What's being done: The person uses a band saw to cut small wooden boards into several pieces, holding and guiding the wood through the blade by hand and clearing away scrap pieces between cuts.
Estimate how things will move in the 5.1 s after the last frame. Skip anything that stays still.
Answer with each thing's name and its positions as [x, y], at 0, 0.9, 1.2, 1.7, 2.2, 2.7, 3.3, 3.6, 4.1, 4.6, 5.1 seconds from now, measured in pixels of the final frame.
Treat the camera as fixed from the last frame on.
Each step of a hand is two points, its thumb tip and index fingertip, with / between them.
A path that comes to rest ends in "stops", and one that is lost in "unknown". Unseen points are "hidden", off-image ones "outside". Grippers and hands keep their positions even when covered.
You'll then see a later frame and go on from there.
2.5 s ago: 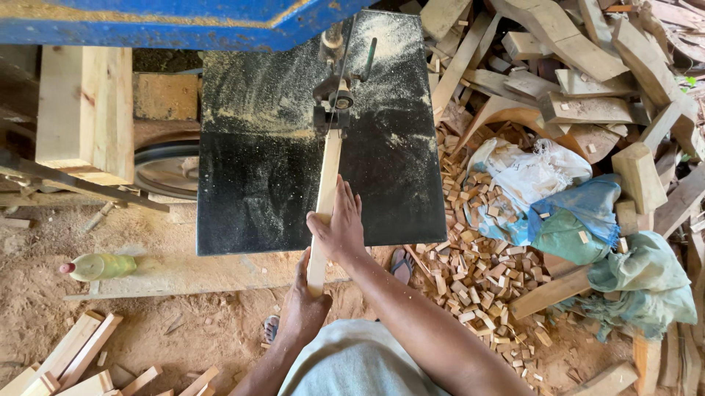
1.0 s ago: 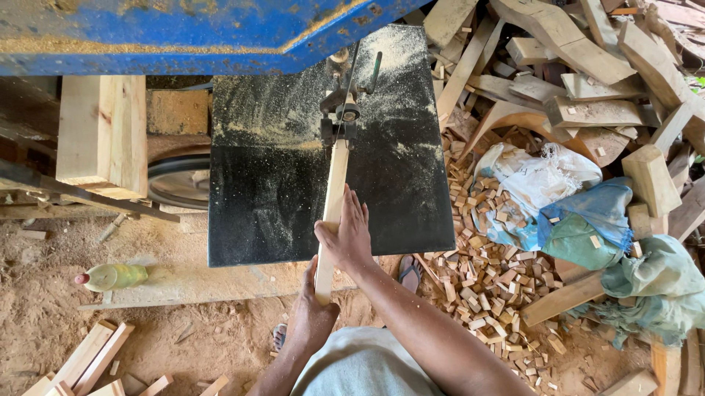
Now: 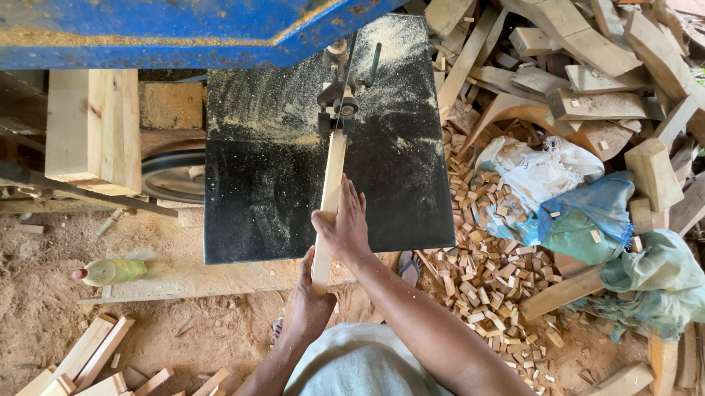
pale narrow wooden board: [328, 211] [326, 228] [314, 286] [322, 309] [247, 200] [245, 150] [239, 134] stops
left hand: [327, 300]/[307, 248] [316, 321]/[299, 265] [288, 350]/[267, 304] [311, 325]/[282, 288] [276, 203]/[274, 192] [281, 163]/[281, 138] [275, 154]/[279, 131] [276, 152]/[279, 130] [277, 149]/[279, 127] [276, 146]/[281, 121] [279, 147]/[285, 125]
right hand: [317, 213]/[347, 177] [308, 227]/[347, 192] [326, 300]/[319, 269] [303, 360]/[312, 299] [398, 212]/[409, 191] stops

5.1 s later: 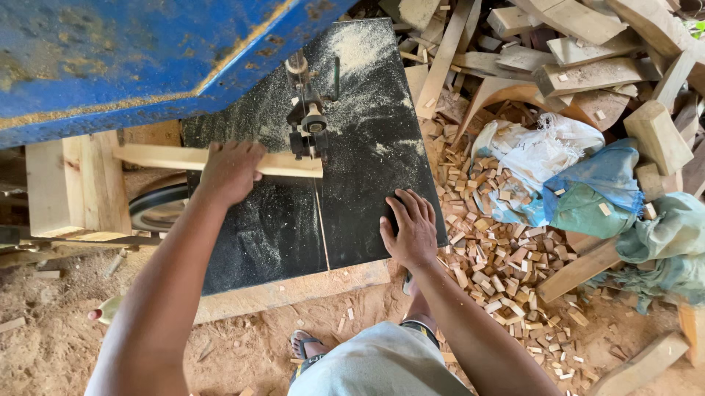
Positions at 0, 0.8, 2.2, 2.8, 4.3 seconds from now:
pale narrow wooden board: [219, 161] [259, 242] [408, 253] stops
left hand: [259, 171]/[262, 149] [266, 253]/[272, 225] [297, 207]/[293, 174] [298, 218]/[297, 193] [305, 192]/[301, 176]
right hand: [384, 217]/[390, 197] [390, 214]/[397, 192] [359, 242]/[357, 210] [358, 237]/[360, 206] [360, 234]/[365, 209]

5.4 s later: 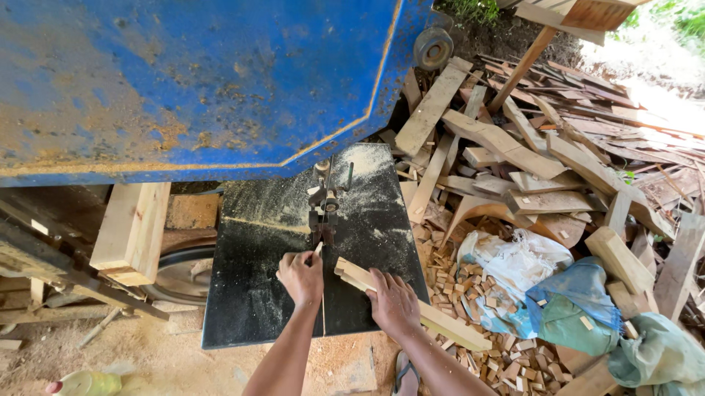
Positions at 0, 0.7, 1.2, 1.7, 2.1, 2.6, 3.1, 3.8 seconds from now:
pale narrow wooden board: [413, 306] [410, 289] [390, 255] [391, 251] [392, 251] [392, 252] [390, 251] [406, 289]
left hand: [315, 254]/[312, 255] [348, 298]/[351, 296] [314, 249]/[310, 242] [313, 244]/[314, 241] [313, 243]/[314, 240] [312, 244]/[312, 235] [312, 242]/[312, 235] [331, 286]/[326, 287]
right hand: [371, 290]/[376, 267] [366, 281]/[369, 257] [351, 253]/[349, 235] [351, 248]/[351, 231] [351, 248]/[350, 231] [350, 248]/[351, 231] [349, 247]/[350, 229] [378, 296]/[368, 279]

